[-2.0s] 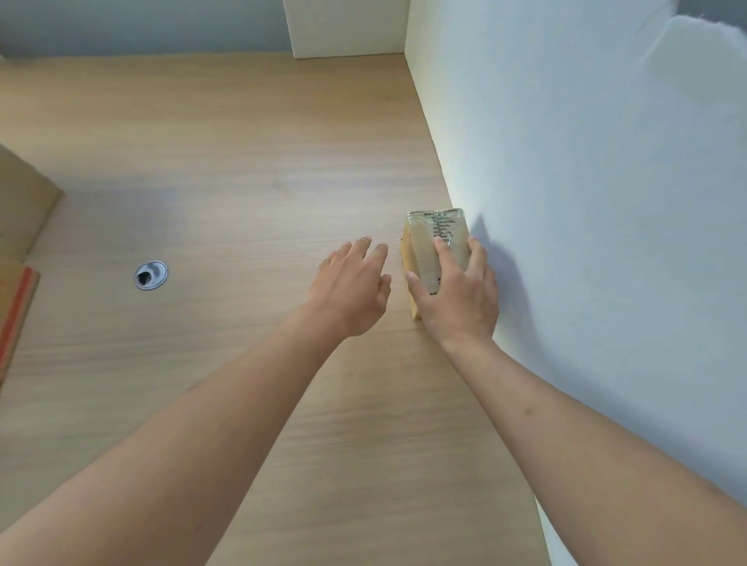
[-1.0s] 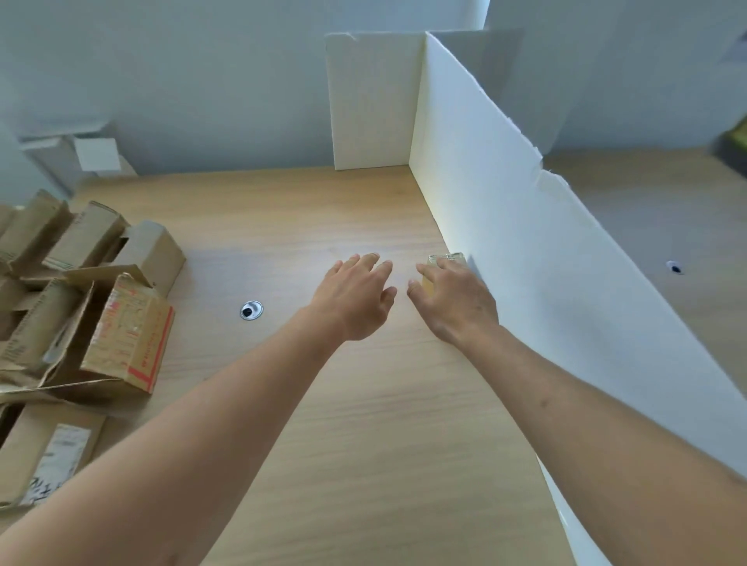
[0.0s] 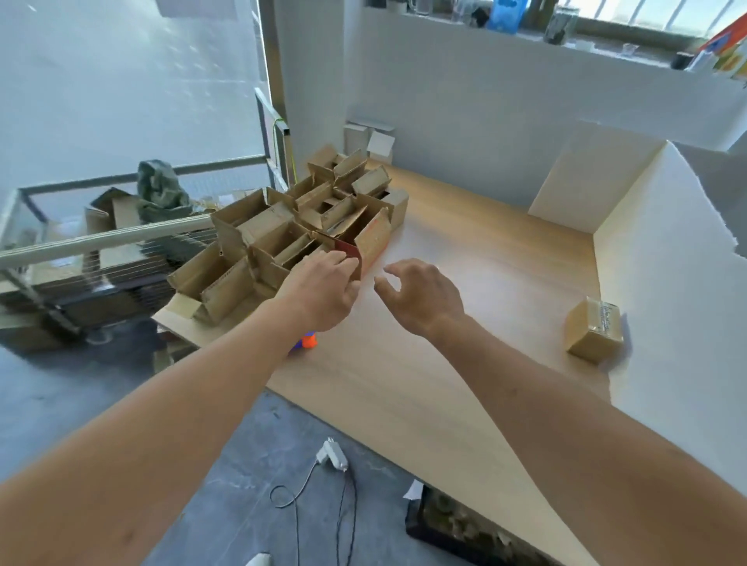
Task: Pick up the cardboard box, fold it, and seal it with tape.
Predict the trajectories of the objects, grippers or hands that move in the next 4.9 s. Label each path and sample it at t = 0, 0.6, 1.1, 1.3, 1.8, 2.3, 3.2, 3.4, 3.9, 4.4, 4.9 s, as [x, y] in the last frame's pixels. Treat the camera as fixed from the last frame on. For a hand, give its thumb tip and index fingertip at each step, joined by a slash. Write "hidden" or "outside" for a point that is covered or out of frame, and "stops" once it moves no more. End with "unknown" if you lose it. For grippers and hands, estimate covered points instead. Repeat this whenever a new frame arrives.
small cardboard box with serrated flaps: [214, 284] [214, 284] [214, 284] [220, 276] [206, 288] [214, 293] [287, 276] [331, 296] [368, 348] [367, 349] [358, 352]
left hand: [356, 278]/[352, 267] [192, 266]/[197, 258] [208, 266]/[213, 253] [203, 272]/[212, 258] [185, 269]/[188, 249] [180, 278]/[198, 254] [255, 254]/[265, 237] [301, 276]/[310, 258] [351, 362]/[356, 325] [347, 354]/[347, 341] [328, 326]/[327, 304]
right hand: [379, 272]/[384, 274] [207, 264]/[223, 270] [214, 266]/[228, 260] [208, 273]/[227, 268] [227, 283]/[214, 249] [226, 295]/[245, 280] [307, 271]/[318, 268] [356, 291]/[365, 287] [392, 334]/[399, 332] [356, 345]/[401, 324] [372, 356]/[378, 352]

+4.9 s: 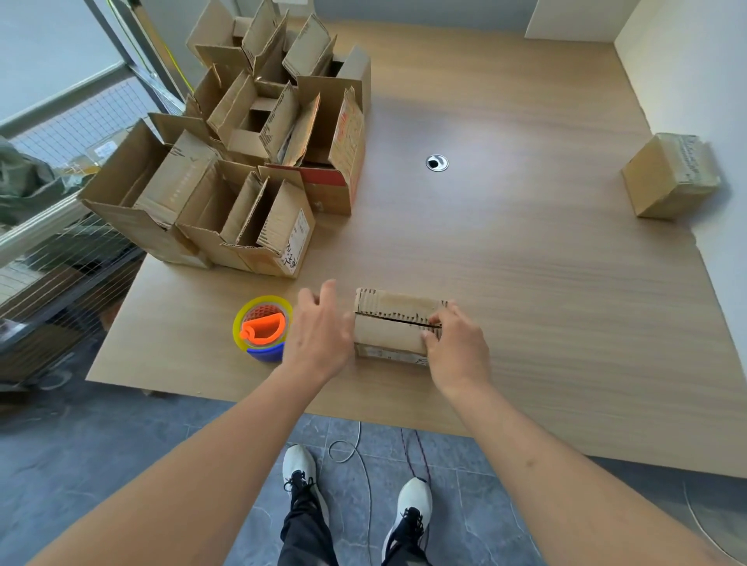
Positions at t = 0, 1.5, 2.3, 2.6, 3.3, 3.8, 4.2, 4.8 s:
small cardboard box with serrated flaps: [398, 327] [349, 334] [352, 336] [352, 336] [352, 336] [352, 336] [343, 336] [340, 332]
blue and orange tape dispenser: [271, 330] [311, 313] [312, 314] [311, 315] [315, 316] [314, 315] [315, 314] [261, 326]
left hand: [348, 314]/[331, 280] [295, 341]/[336, 298] [298, 344]/[341, 301] [296, 346]/[337, 305] [296, 345]/[344, 308] [293, 345]/[343, 307] [304, 343]/[346, 306] [251, 322]/[287, 298]
right hand: [426, 332]/[430, 321] [378, 331]/[373, 313] [368, 323]/[364, 322] [391, 325]/[385, 324] [423, 335]/[415, 334] [392, 330]/[399, 320] [382, 314]/[376, 295] [382, 308]/[373, 298]

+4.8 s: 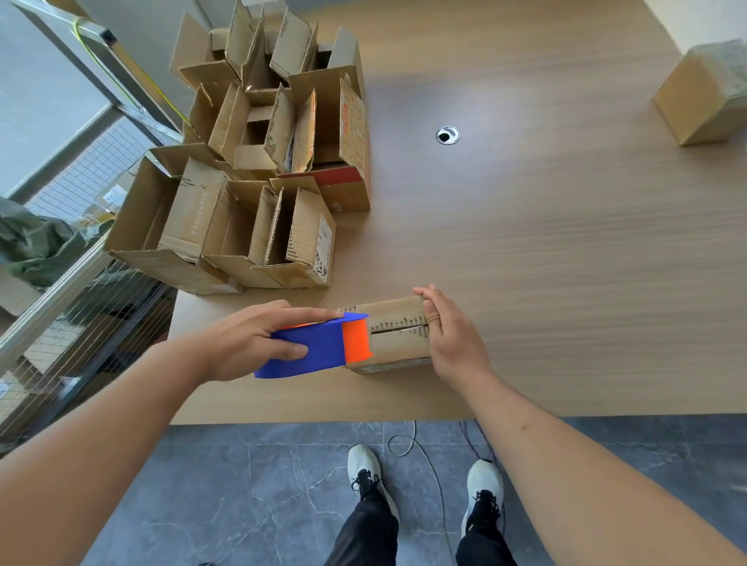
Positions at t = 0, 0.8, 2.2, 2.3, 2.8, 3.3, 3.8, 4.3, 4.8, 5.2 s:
small cardboard box with serrated flaps: [389, 334] [393, 325] [402, 320] [401, 318] [410, 312] stops
blue and orange tape dispenser: [313, 345] [290, 359] [278, 347] [282, 343] [308, 340] [343, 352] [357, 368] [313, 380] [314, 375] [322, 368]
left hand: [302, 343]/[333, 310] [294, 350]/[317, 324] [277, 350]/[291, 311] [279, 349]/[291, 306] [294, 357]/[317, 313] [328, 364]/[357, 320] [344, 371]/[375, 327] [304, 379]/[333, 343] [309, 368]/[335, 335] [320, 362]/[344, 330]
right hand: [428, 301]/[416, 292] [367, 308]/[400, 272] [355, 342]/[386, 275] [362, 347]/[374, 280] [367, 316]/[350, 298] [380, 316]/[376, 316] [399, 330]/[398, 329] [481, 339]/[480, 340] [461, 341]/[459, 341] [463, 304]/[465, 288]

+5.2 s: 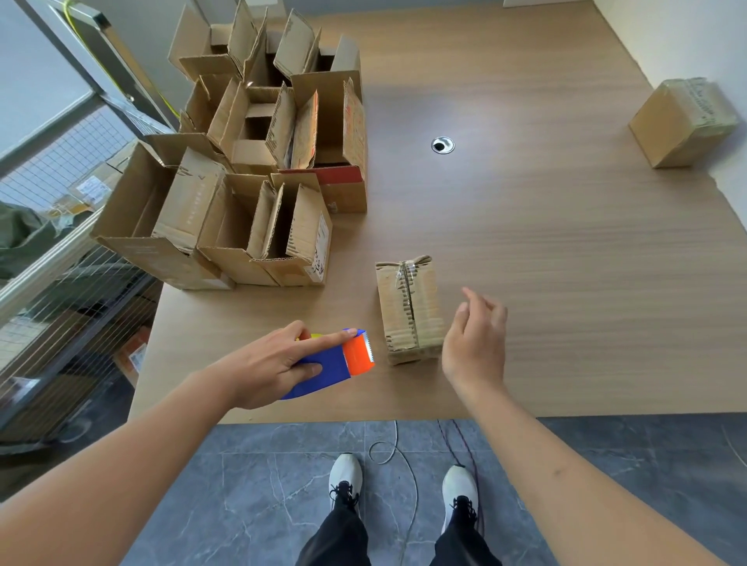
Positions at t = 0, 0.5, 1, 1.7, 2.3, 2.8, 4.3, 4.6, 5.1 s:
blue and orange tape dispenser: [323, 364] [334, 370] [317, 356] [337, 319] [314, 328] [317, 334] [310, 348] [318, 333] [334, 339]
left hand: [320, 358]/[347, 325] [338, 357]/[362, 325] [333, 335]/[357, 312] [327, 322]/[339, 270] [302, 343]/[319, 287] [300, 360]/[330, 310] [302, 339]/[339, 313] [316, 322]/[349, 299] [333, 324]/[365, 301]
right hand: [464, 303]/[464, 289] [383, 337]/[391, 298] [382, 343]/[388, 295] [414, 355]/[390, 313] [392, 338]/[399, 294] [355, 327]/[346, 320] [444, 335]/[442, 337] [444, 328]/[443, 328] [460, 328]/[461, 305]

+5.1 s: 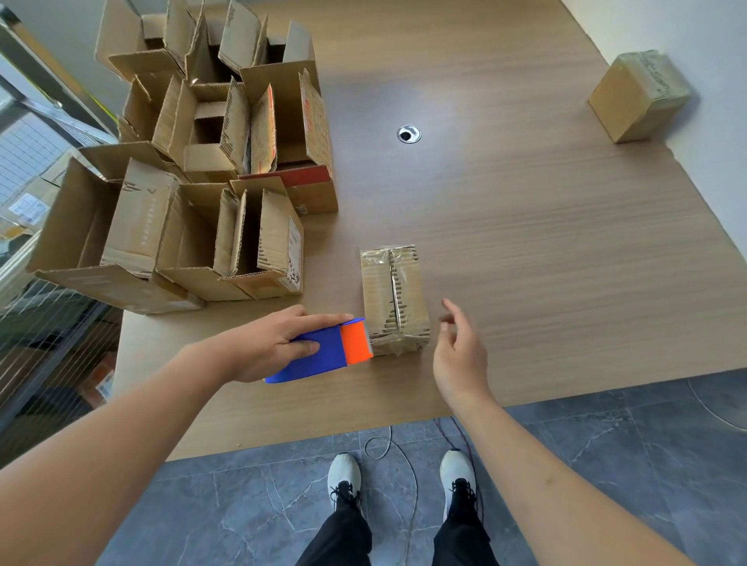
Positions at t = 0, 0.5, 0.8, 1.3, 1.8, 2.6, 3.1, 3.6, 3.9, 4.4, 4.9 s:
small cardboard box with serrated flaps: [394, 300] [392, 296] [392, 293] [390, 295] [392, 292] [393, 304] [393, 304] [394, 306] [394, 307] [401, 306] [408, 307]
blue and orange tape dispenser: [319, 351] [322, 365] [305, 369] [326, 367] [301, 342] [294, 347] stops
left hand: [317, 338]/[348, 310] [312, 359]/[340, 326] [303, 357]/[325, 325] [333, 338]/[344, 320] [323, 349]/[329, 303] [352, 337]/[359, 314] [383, 350]/[378, 323] [379, 353]/[378, 323] [378, 352]/[378, 320] [385, 361]/[386, 323] [400, 371]/[401, 330]
right hand: [448, 325]/[446, 301] [390, 329]/[392, 291] [380, 341]/[389, 289] [377, 337]/[385, 287] [373, 334]/[384, 289] [380, 372]/[387, 284] [406, 338]/[401, 297] [421, 336]/[398, 301] [426, 341]/[406, 308] [451, 337]/[443, 309] [447, 345]/[429, 293]

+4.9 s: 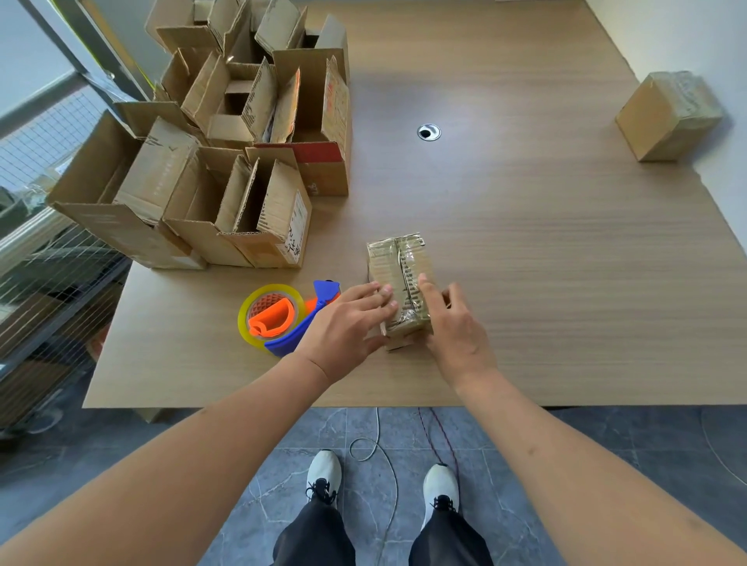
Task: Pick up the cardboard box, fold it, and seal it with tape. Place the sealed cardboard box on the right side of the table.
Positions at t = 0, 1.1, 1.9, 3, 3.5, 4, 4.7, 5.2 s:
small cardboard box with serrated flaps: [399, 288] [402, 281] [406, 277] [401, 278] [400, 277] [399, 278] [401, 276] [393, 260]
left hand: [381, 348]/[388, 307] [392, 334]/[391, 312] [393, 321]/[402, 290] [383, 319]/[395, 294] [380, 305]/[387, 268] [396, 318]/[384, 263] [383, 328]/[384, 262] [334, 246]/[341, 207]
right hand: [433, 332]/[421, 276] [427, 299]/[397, 264] [438, 317]/[443, 279] [418, 316]/[434, 285] [380, 324]/[419, 280] [442, 319]/[416, 284] [395, 304]/[413, 278] [362, 277]/[398, 220]

